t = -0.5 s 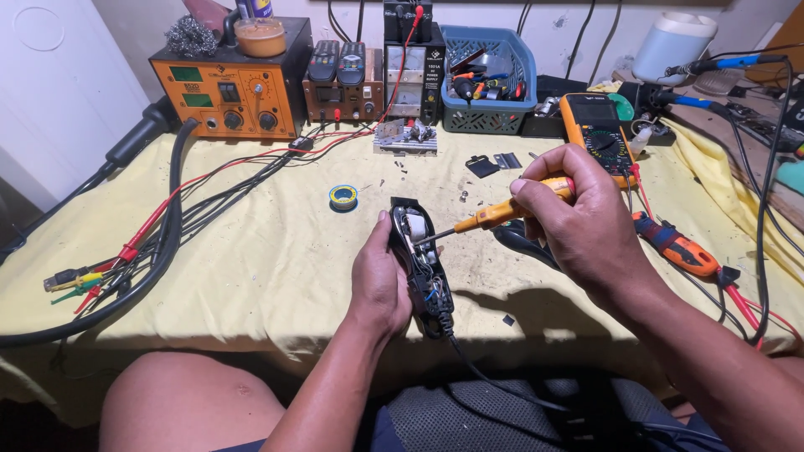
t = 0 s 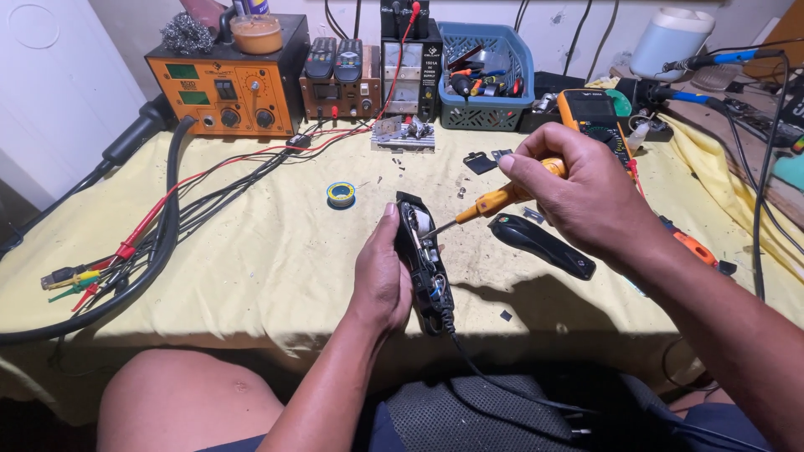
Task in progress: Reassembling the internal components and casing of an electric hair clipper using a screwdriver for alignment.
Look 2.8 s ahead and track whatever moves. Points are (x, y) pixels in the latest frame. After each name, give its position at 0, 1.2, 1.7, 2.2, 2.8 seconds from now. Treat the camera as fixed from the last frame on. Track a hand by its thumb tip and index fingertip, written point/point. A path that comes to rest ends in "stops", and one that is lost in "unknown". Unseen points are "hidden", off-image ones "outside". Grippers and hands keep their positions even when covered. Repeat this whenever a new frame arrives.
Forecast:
black hair clipper with exposed internals: (425, 260) (418, 267) (416, 267) (399, 254) (393, 251)
yellow-orange handled screwdriver: (494, 202) (484, 210) (489, 214) (480, 221) (461, 230)
left hand: (389, 206)/(415, 216) (387, 212)/(413, 225) (385, 212)/(412, 223) (360, 219)/(397, 211) (350, 210)/(386, 208)
right hand: (504, 161)/(515, 178) (492, 175)/(519, 205) (501, 173)/(528, 206) (499, 237)/(497, 210) (484, 255)/(476, 227)

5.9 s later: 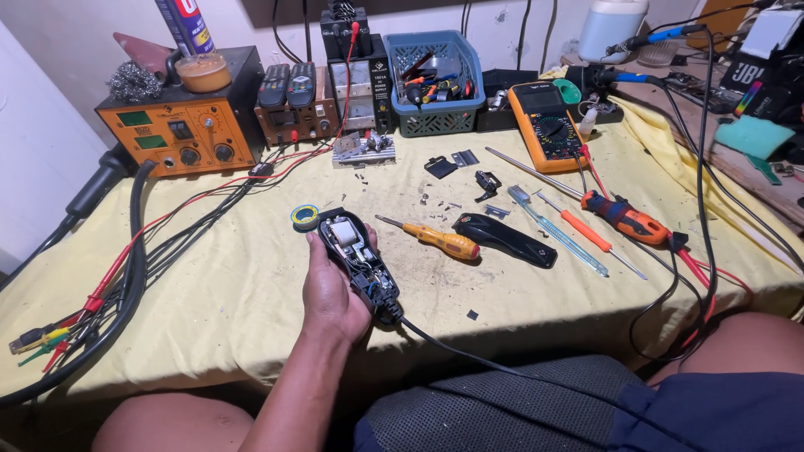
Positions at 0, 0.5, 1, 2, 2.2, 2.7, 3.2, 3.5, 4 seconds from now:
black hair clipper with exposed internals: (359, 264) (361, 258) (369, 255) (374, 249) (371, 249) (372, 249) (372, 250) (372, 252) (363, 254)

